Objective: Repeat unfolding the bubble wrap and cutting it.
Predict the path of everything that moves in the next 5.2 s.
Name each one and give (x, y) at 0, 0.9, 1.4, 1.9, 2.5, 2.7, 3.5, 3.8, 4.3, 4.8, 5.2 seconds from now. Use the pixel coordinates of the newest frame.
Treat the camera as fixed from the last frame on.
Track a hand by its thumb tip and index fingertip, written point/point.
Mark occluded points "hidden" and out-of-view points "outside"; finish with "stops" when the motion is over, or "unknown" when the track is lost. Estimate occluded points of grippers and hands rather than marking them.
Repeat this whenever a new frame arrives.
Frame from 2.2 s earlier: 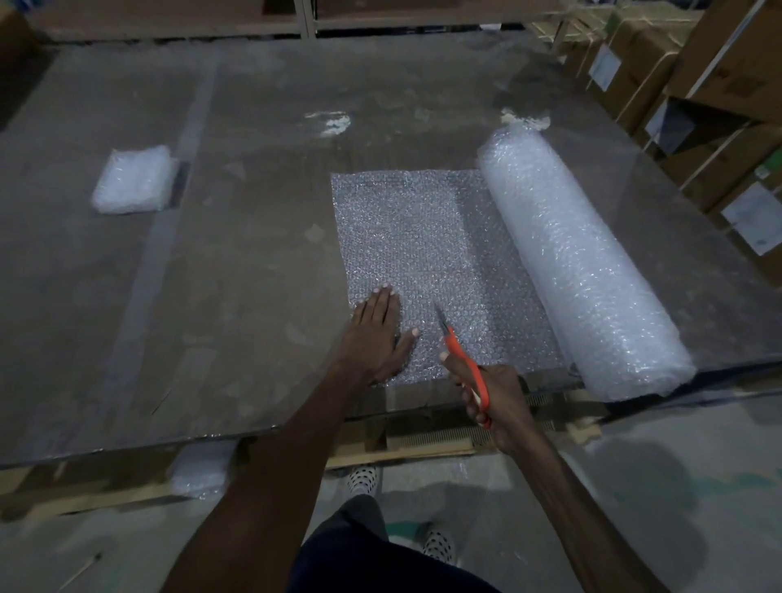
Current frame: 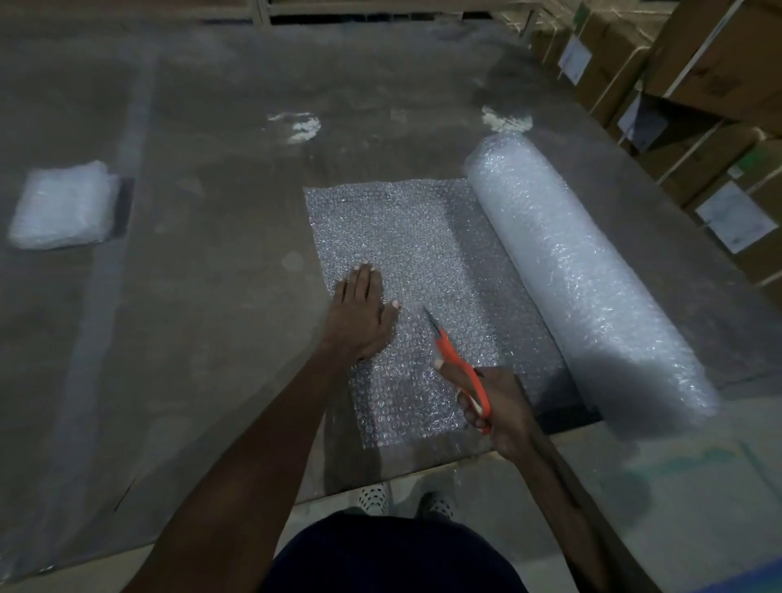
orange-handled scissors: (455, 362) (450, 347) (447, 341) (440, 331) (435, 319) (434, 313) (424, 294) (424, 291) (419, 284) (416, 276) (412, 265)
left hand: (392, 301)/(373, 272) (393, 301)/(373, 271) (393, 301)/(372, 270) (393, 300)/(372, 270) (395, 299)/(374, 269) (390, 289)/(373, 270) (371, 259)/(354, 233) stops
right hand: (436, 364)/(454, 388) (429, 348)/(444, 370) (426, 345)/(440, 367) (421, 334)/(434, 353) (415, 323)/(429, 346) (415, 313)/(429, 339) (407, 297)/(419, 321) (406, 294)/(421, 317) (403, 287)/(416, 310) (399, 280)/(412, 301) (395, 270)/(410, 293)

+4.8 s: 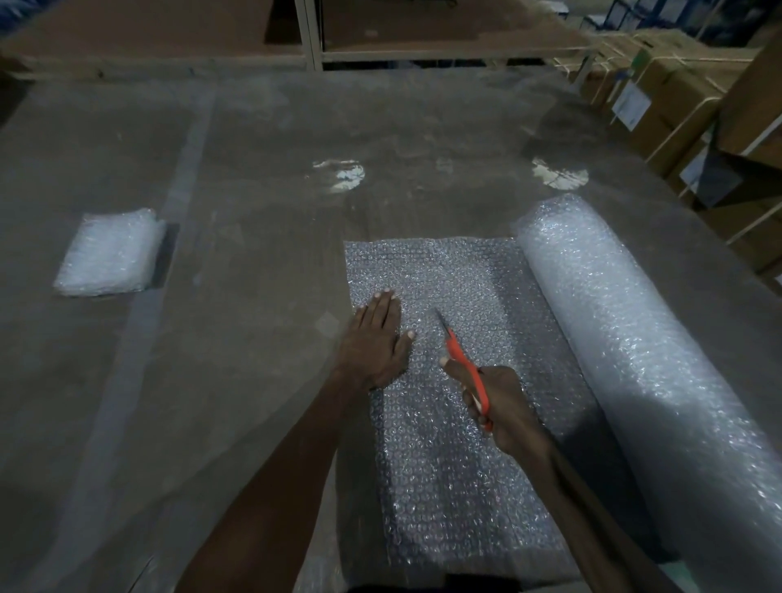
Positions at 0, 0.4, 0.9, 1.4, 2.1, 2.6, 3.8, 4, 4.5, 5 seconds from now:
orange-handled scissors: (461, 361) (458, 348) (456, 340) (453, 330) (447, 313) (442, 305) (436, 289) (435, 289) (433, 281) (430, 274)
left hand: (409, 330)/(393, 296) (408, 329)/(393, 296) (408, 330)/(393, 296) (405, 310)/(397, 295) (403, 289)/(392, 264) (403, 288)/(391, 260) stops
right hand: (441, 363)/(455, 388) (437, 351)/(454, 380) (435, 339)/(449, 366) (434, 328)/(447, 354) (428, 315)/(443, 338) (423, 304)/(435, 327) (416, 285)/(427, 308) (416, 287)/(426, 307) (414, 280)/(425, 301) (413, 273)/(425, 294)

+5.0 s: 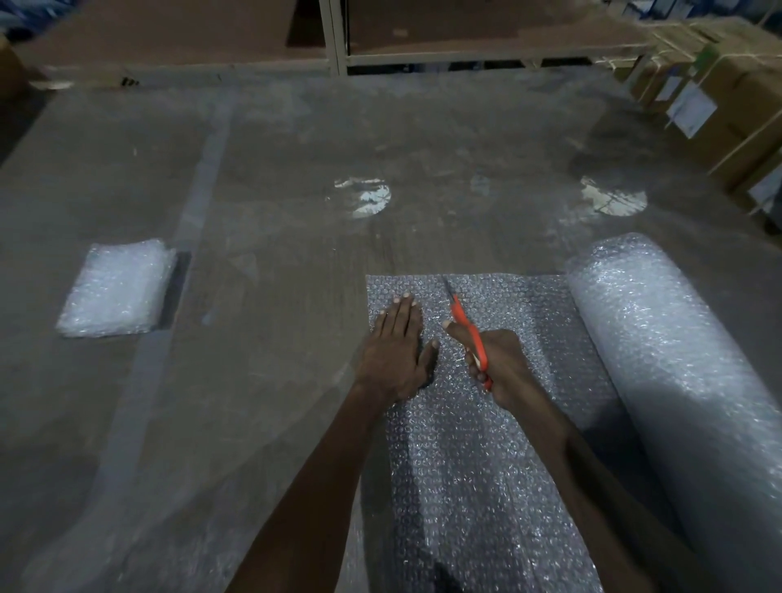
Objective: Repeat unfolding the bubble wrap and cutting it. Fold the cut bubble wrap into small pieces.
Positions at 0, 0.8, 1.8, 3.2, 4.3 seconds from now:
orange-handled scissors: (466, 325) (459, 330) (502, 380) stops
cut piece of bubble wrap: hidden (441, 438) (429, 503) (278, 528) (274, 435)
left hand: (434, 338)/(413, 300) (422, 334)/(405, 301) (414, 469)/(392, 412) outside/(280, 524) (229, 419)/(239, 409)
right hand: (446, 327)/(460, 352) (445, 339)/(450, 349) (446, 448)/(448, 433) outside (313, 416)/(307, 417)

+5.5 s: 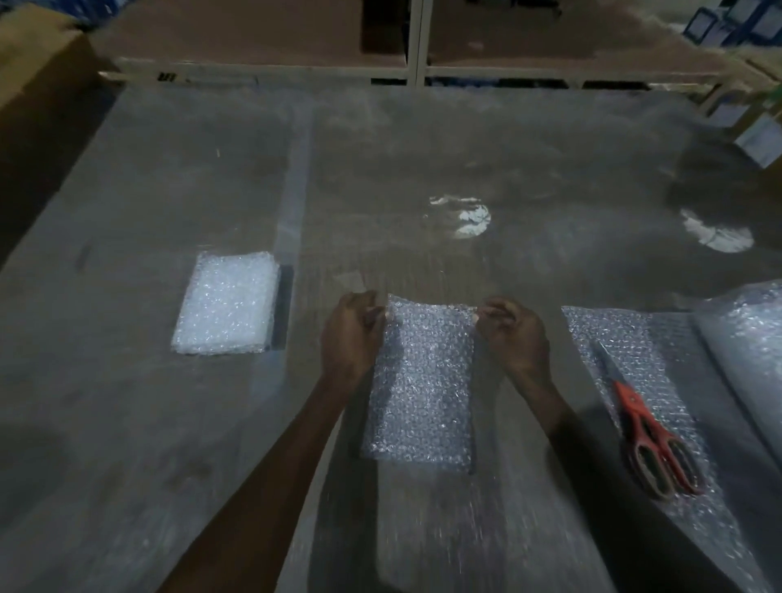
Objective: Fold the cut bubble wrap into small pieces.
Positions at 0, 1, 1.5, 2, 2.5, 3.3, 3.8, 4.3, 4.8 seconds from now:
cut piece of bubble wrap: (423, 383) (422, 386) (421, 387) (427, 400) (429, 365) (433, 362) (435, 364) (414, 346) (335, 335)
left hand: (383, 312)/(377, 298) (382, 433)/(382, 387) (385, 438)/(380, 393) (391, 413)/(388, 426) (384, 344)/(382, 325) (412, 388)/(401, 375) (413, 389)/(397, 409) (390, 365)/(392, 346) (299, 348)/(293, 349)
right hand: (474, 316)/(480, 301) (442, 452)/(459, 395) (439, 467)/(439, 465) (459, 425)/(466, 413) (453, 349)/(468, 344) (483, 357)/(494, 365) (450, 366)/(455, 361) (435, 354)/(430, 339) (350, 340)/(358, 330)

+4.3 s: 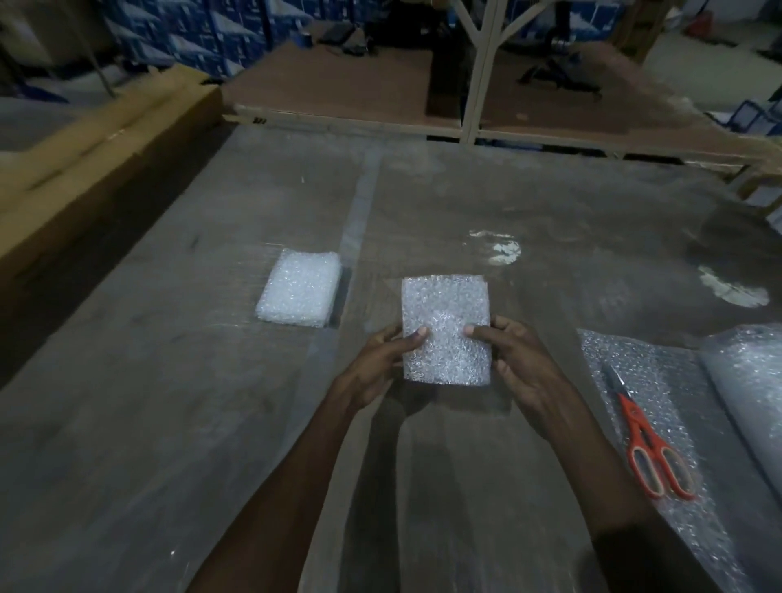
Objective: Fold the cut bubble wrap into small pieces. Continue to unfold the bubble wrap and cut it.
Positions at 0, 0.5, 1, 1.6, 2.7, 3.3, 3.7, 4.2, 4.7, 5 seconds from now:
bubble wrap roll: (751, 391) (751, 391) (751, 391) (751, 391) (751, 391) (751, 391) (751, 391) outside outside (762, 538)
cut piece of bubble wrap: (446, 330) (384, 314) (309, 275) (302, 281) stops
left hand: (428, 333)/(429, 327) (359, 315)/(353, 318) (284, 270)/(278, 274) (275, 267)/(266, 252) (290, 305)/(288, 276) (524, 457)/(505, 410) (709, 518)/(647, 443) (747, 535)/(688, 435) (650, 514)/(607, 414) (607, 505)/(572, 409)
right hand: (463, 332)/(460, 323) (398, 315)/(404, 310) (327, 274)/(335, 272) (334, 256)/(339, 253) (334, 312)/(347, 283) (582, 453)/(585, 422) (754, 501)/(760, 461) outside (746, 511)/(780, 426) (719, 495)/(757, 417)

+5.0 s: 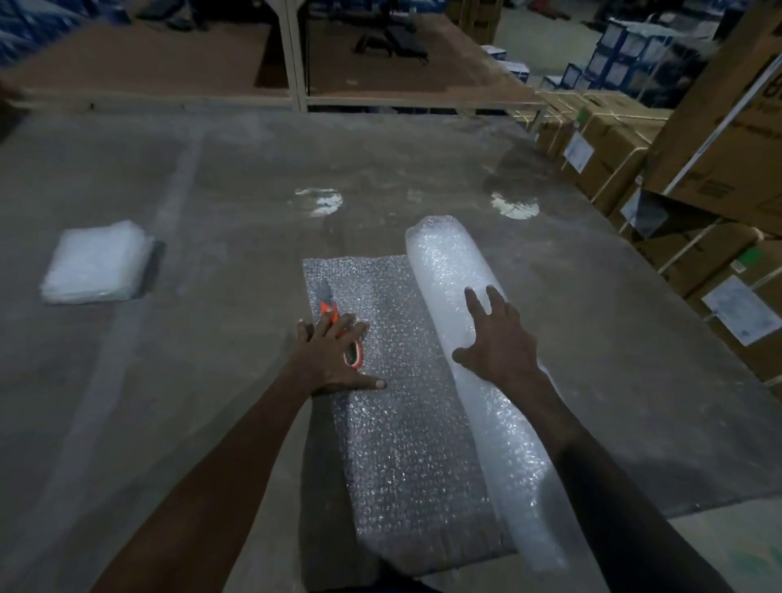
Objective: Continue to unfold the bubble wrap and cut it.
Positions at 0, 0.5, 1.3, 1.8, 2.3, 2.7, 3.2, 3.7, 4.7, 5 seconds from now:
orange-handled scissors: (334, 322) (334, 322) (334, 322) (334, 322) (229, 320) (179, 311) (213, 428) outside outside outside
bubble wrap roll: (489, 373) (526, 363) (563, 364) (576, 360) stops
left hand: (383, 382)/(366, 318) (421, 379)/(392, 338) (395, 382)/(377, 331) (339, 373)/(311, 327) (314, 388)/(281, 341) (310, 388)/(279, 343) (302, 380)/(276, 348) (390, 459)/(362, 406) (390, 435)/(369, 396) (388, 434)/(368, 396)
right hand: (453, 349)/(471, 285) (501, 331)/(502, 296) (519, 364)/(535, 309) (438, 335)/(453, 298) (306, 343)/(325, 336) (301, 337)/(312, 339) (362, 370)/(362, 357) (446, 503)/(444, 520) outside outside

